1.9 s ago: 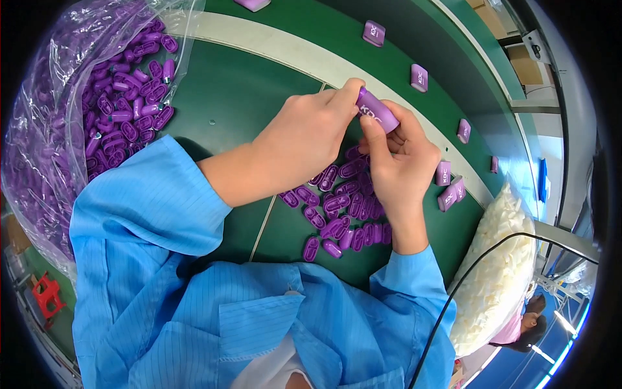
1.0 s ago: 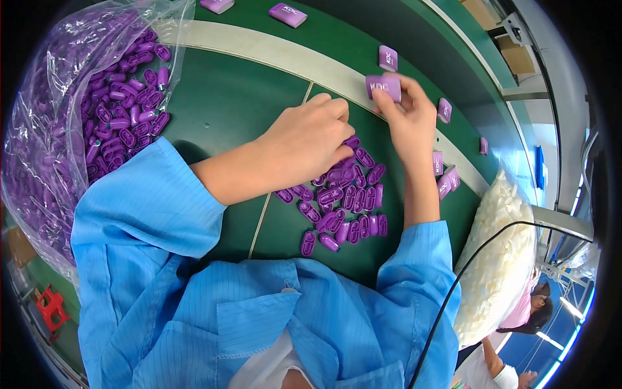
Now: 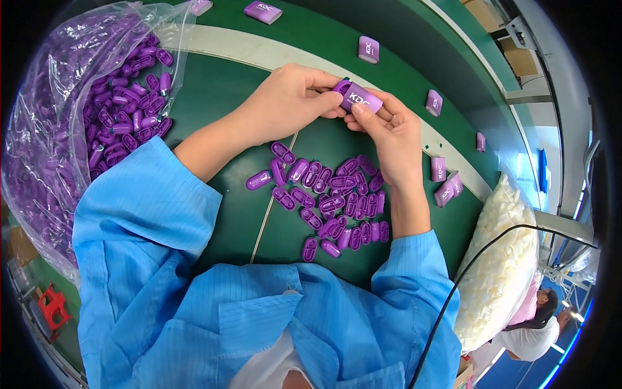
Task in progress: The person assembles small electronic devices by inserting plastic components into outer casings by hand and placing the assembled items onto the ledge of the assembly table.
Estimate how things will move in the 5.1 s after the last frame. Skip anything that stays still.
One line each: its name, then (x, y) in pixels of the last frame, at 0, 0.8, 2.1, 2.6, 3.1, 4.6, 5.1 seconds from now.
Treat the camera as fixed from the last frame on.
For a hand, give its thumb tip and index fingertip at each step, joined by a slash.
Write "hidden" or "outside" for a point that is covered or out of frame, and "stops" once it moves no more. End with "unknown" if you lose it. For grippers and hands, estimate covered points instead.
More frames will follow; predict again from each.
purple KDC casing: (361, 99) (358, 112) (157, 4) stops
purple KDC casing: (368, 49) (368, 49) (347, 50) (361, 106) (355, 103) (218, 7) (218, 7)
purple KDC casing: (433, 102) (433, 102) (433, 102) (433, 102) (433, 102) (354, 53) (375, 108)
left hand: (343, 100)/(350, 89) (339, 109)/(347, 98) (280, 98)/(300, 81) (319, 110)/(333, 94) (331, 101)/(343, 81) (313, 87)/(319, 81) (316, 143)/(329, 129)
right hand: (357, 105)/(357, 90) (355, 119)/(350, 105) (334, 54)/(355, 41) (359, 110)/(354, 98) (354, 109)/(353, 95) (339, 56)/(362, 44) (373, 110)/(370, 100)

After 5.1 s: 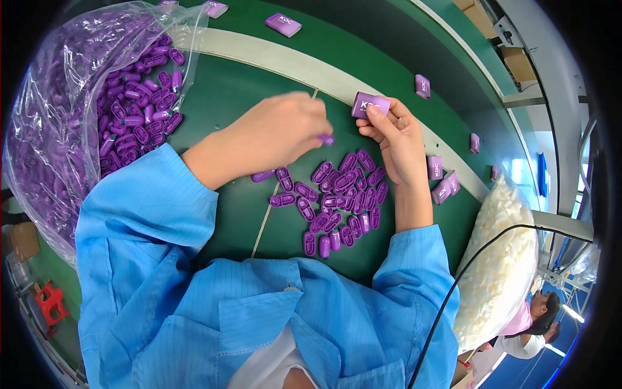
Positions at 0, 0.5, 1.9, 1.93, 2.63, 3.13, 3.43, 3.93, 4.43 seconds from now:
purple KDC casing: (370, 106) (362, 96) (344, 49) (312, 35) stops
purple KDC casing: (422, 86) (422, 86) (387, 59) (388, 59) (386, 118) (370, 110) (370, 112) (363, 114) (346, 54)
purple plastic insert: (327, 139) (348, 88) hidden hidden hidden hidden hidden hidden hidden
purple plastic insert: hidden hidden hidden hidden (341, 134) (352, 101) (352, 101) (349, 107) hidden
left hand: (316, 139)/(328, 127) (342, 93)/(351, 77) (340, 39)/(334, 31) (347, 48)/(343, 39) (336, 140)/(349, 129) (348, 106)/(359, 89) (349, 111)/(354, 99) (349, 117)/(353, 97) (336, 48)/(335, 37)
right hand: (370, 109)/(367, 101) (360, 104)/(362, 92) (382, 53)/(393, 50) (384, 57)/(395, 54) (383, 120)/(381, 112) (365, 117)/(367, 105) (365, 122)/(369, 106) (360, 126)/(366, 112) (420, 74)/(427, 67)

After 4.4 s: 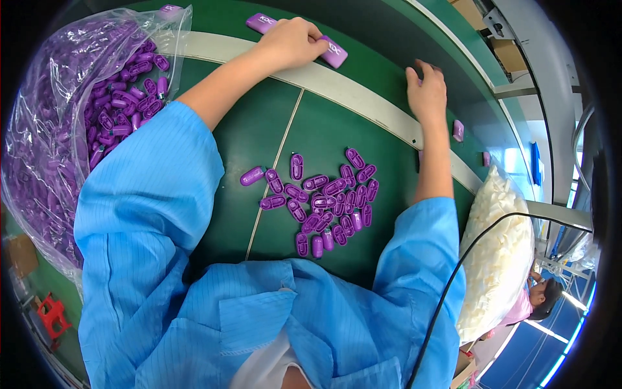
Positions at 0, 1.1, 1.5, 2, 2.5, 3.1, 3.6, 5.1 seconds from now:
purple KDC casing: (332, 52) (296, 36) stops
purple KDC casing: hidden (361, 109) (361, 113) (358, 116) (357, 95) (323, 46) stops
purple KDC casing: (458, 129) (458, 129) (458, 129) (458, 129) (458, 129) (415, 112) (367, 115) (360, 67)
purple plastic insert: (296, 166) (343, 98) (345, 103) (343, 107) hidden hidden hidden hidden
purple plastic insert: (355, 158) (355, 158) (355, 158) (355, 158) (355, 158) (355, 158) (349, 103) hidden
left hand: (323, 46)/(322, 35) (339, 106)/(343, 98) (341, 112)/(346, 99) (339, 119)/(344, 104) (342, 90)/(341, 76) (338, 152)/(361, 137) (347, 112)/(346, 104) (347, 61)/(340, 51)
right hand: (409, 69)/(417, 62) (359, 117)/(362, 101) (358, 122)/(362, 104) (356, 127)/(359, 106) (363, 99)/(373, 85) (413, 110)/(420, 108) (360, 119)/(361, 107) (424, 89)/(436, 82)

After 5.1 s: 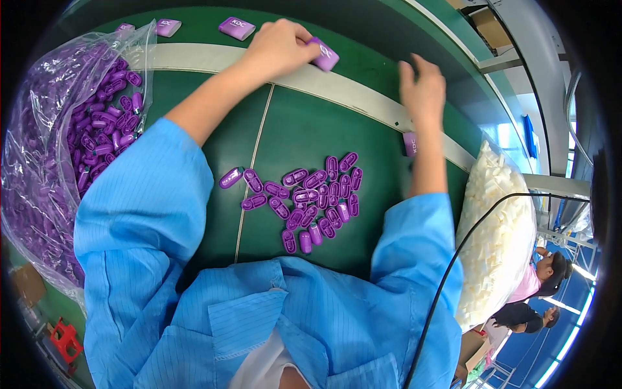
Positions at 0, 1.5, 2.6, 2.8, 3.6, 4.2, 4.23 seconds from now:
purple KDC casing: (324, 54) (195, 26) stops
purple KDC casing: hidden (334, 103) (334, 106) (331, 105) (261, 27) stops
purple KDC casing: (410, 144) (410, 144) (410, 144) (410, 144) (410, 131) (326, 92) (324, 91)
left hand: (314, 51)/(306, 41) (312, 109)/(315, 96) (305, 113)/(314, 88) (305, 106)/(312, 84) (342, 154)/(359, 150) (304, 99)/(314, 78) (304, 97)/(314, 77)
right hand: (399, 68)/(411, 59) (330, 109)/(328, 95) (322, 116)/(325, 100) (323, 111)/(330, 96) (404, 133)/(412, 118) (338, 93)/(329, 89) (335, 95)/(328, 89)

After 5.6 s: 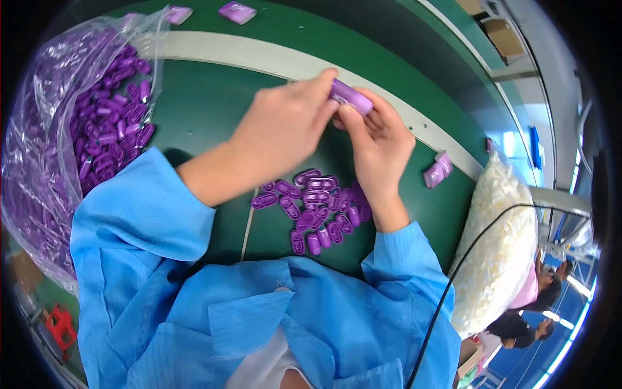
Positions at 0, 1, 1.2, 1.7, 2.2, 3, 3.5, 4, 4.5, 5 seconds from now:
purple KDC casing: (351, 97) (282, 29) stops
purple KDC casing: (433, 175) (414, 146) (412, 145) (395, 99) (382, 91) (361, 99) (377, 91) (284, 16) (269, 10) (269, 10)
purple KDC casing: (489, 145) (489, 145) (489, 145) (489, 145) (489, 145) (489, 145) (489, 145) (461, 108) (438, 89) (363, 102)
purple plastic insert: hidden hidden hidden (318, 93) (345, 74) (340, 90) hidden hidden hidden hidden
left hand: (327, 104)/(333, 74) (292, 257)/(325, 203) (312, 206)/(343, 163) (291, 68)/(299, 59) (339, 89)/(340, 80) (339, 106)/(343, 87) (341, 87)/(341, 67) (271, 14)/(263, 8) (347, 122)/(345, 110) (337, 96)/(348, 75)
right hand: (339, 107)/(351, 89) (408, 149)/(414, 134) (405, 140)/(416, 130) (383, 96)/(382, 89) (375, 92)/(368, 82) (353, 109)/(358, 92) (356, 94)/(358, 81) (456, 106)/(468, 120) (427, 89)/(431, 84) (362, 104)/(356, 91)

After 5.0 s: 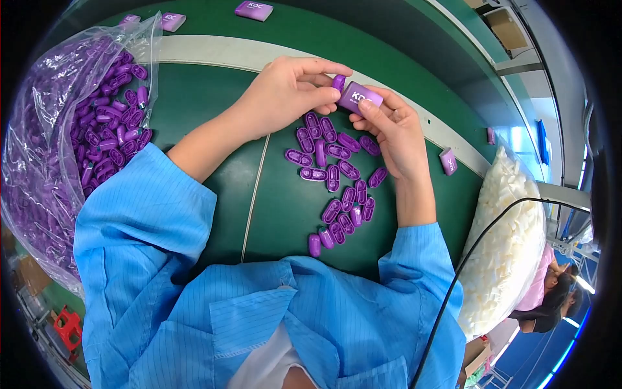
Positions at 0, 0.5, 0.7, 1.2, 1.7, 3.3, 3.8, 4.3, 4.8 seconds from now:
purple KDC casing: (448, 160) (448, 160) (448, 160) (448, 160) (444, 152) (356, 102) (314, 33) (285, 26) (285, 26)
purple KDC casing: (361, 99) (365, 106) (357, 107) (342, 50) (237, 14) stops
purple KDC casing: (490, 136) (490, 136) (490, 136) (490, 136) (490, 136) (490, 136) (490, 136) (451, 93) (366, 95)
purple plastic insert: (338, 83) (343, 95) (340, 99) hidden hidden hidden hidden hidden hidden
purple plastic insert: hidden hidden hidden hidden hidden hidden (351, 123) (349, 105) (346, 88)
left hand: (337, 95)/(348, 73) (341, 108)/(343, 93) (335, 116)/(340, 86) (322, 47)/(321, 32) (295, 91)/(319, 77) (331, 121)/(329, 82) (308, 30)/(300, 24) (345, 133)/(378, 138) (345, 98)/(353, 83)
right hand: (363, 102)/(357, 90) (360, 113)/(358, 94) (351, 118)/(353, 98) (392, 105)/(413, 82) (434, 150)/(440, 134) (346, 112)/(354, 96) (400, 76)/(401, 72) (450, 93)/(460, 86) (371, 94)/(367, 84)

